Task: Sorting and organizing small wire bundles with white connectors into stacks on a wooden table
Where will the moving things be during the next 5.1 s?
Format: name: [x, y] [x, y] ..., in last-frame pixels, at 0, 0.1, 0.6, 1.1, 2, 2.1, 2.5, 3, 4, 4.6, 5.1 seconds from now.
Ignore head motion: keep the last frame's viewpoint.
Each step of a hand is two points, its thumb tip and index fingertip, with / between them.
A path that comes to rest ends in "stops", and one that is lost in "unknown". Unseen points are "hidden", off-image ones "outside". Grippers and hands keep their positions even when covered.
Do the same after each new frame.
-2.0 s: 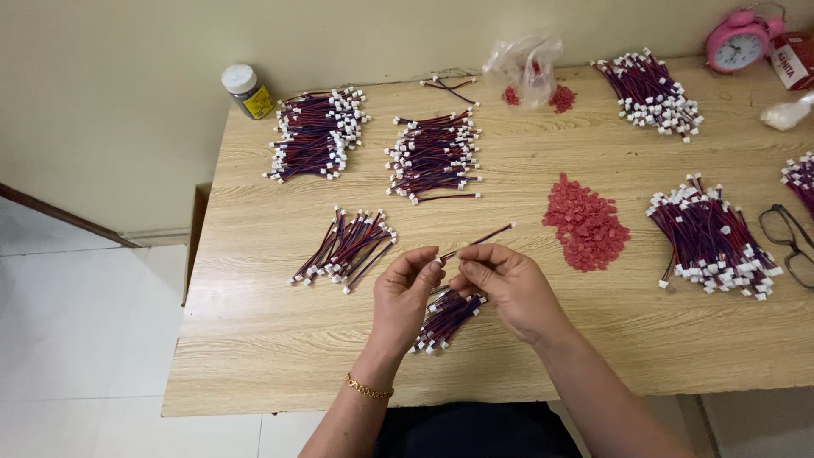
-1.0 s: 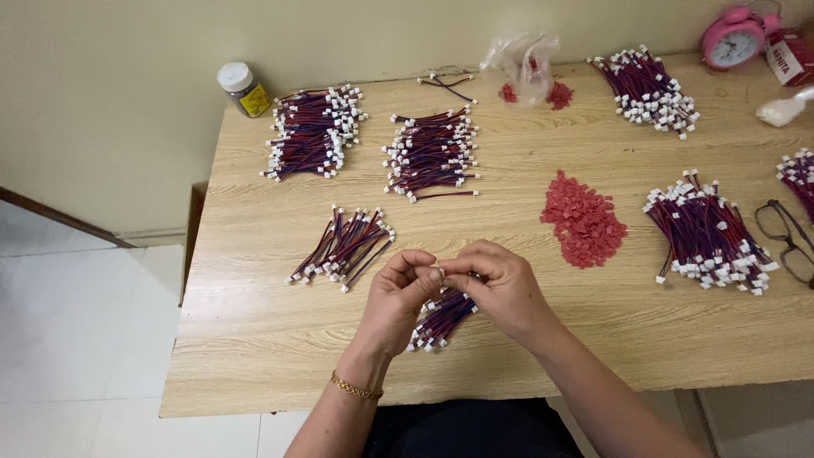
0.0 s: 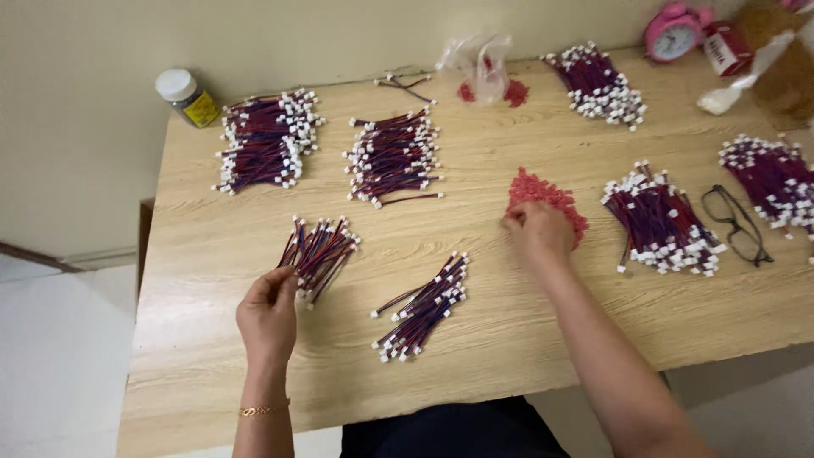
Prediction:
red and blue wire with white connectors: [404, 296] [404, 296] [399, 298] [397, 301] [407, 267] [407, 268] [418, 274] [421, 282] [422, 285] [402, 286] [399, 287]
left hand: [294, 279]/[291, 269] [291, 286]/[289, 276] [382, 312]/[377, 307] [374, 313]/[371, 300] [384, 269]/[383, 260] [385, 269]/[384, 259] [391, 272]/[381, 254] [396, 281]/[388, 262] [395, 286]/[390, 259] stops
right hand: [505, 224]/[512, 215] [508, 219]/[516, 213] [507, 217]/[512, 210] [497, 209]/[504, 210] [414, 272]/[411, 265] [410, 277]/[404, 270] [401, 276]/[399, 267] [399, 284]/[397, 277] [402, 285]/[398, 280] [402, 282]/[396, 281] [401, 290]/[393, 282]

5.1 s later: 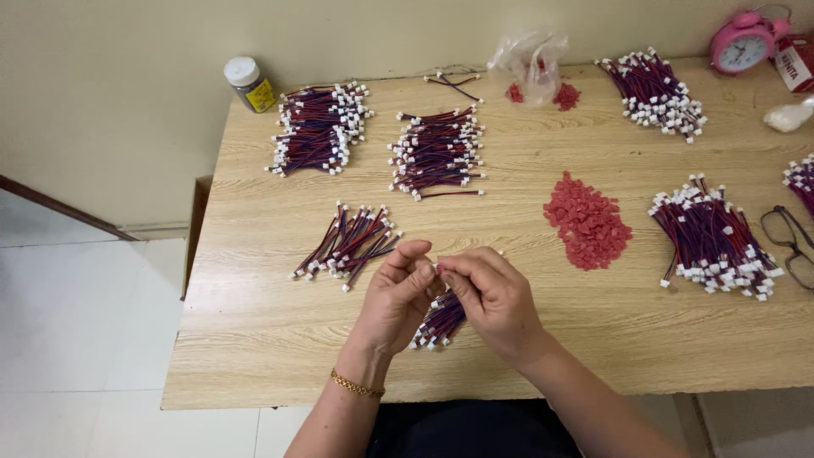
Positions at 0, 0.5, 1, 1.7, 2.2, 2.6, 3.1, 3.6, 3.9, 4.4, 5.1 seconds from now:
red and blue wire with white connectors: [440, 268] [442, 274] [462, 281] hidden hidden hidden hidden hidden hidden hidden hidden
red and blue wire with white connectors: hidden hidden hidden hidden [465, 271] [464, 271] [467, 272] [465, 268] [466, 266] [448, 263] [450, 276]
left hand: [430, 268]/[429, 246] [431, 275]/[430, 252] [437, 281]/[435, 258] [358, 268]/[358, 255] [437, 315]/[429, 300] [433, 310]/[428, 304] [443, 296]/[442, 284] [444, 290]/[439, 281] [443, 280]/[440, 277] [426, 258]/[428, 253] [425, 270]/[420, 256]
right hand: [444, 270]/[437, 260] [441, 277]/[434, 270] [437, 287]/[434, 277] [544, 214]/[549, 209] [546, 201]/[551, 197] [536, 226]/[538, 218] [529, 243]/[533, 240] [503, 252]/[509, 241] [491, 262]/[496, 247] [436, 271]/[434, 261] [431, 277]/[424, 270]

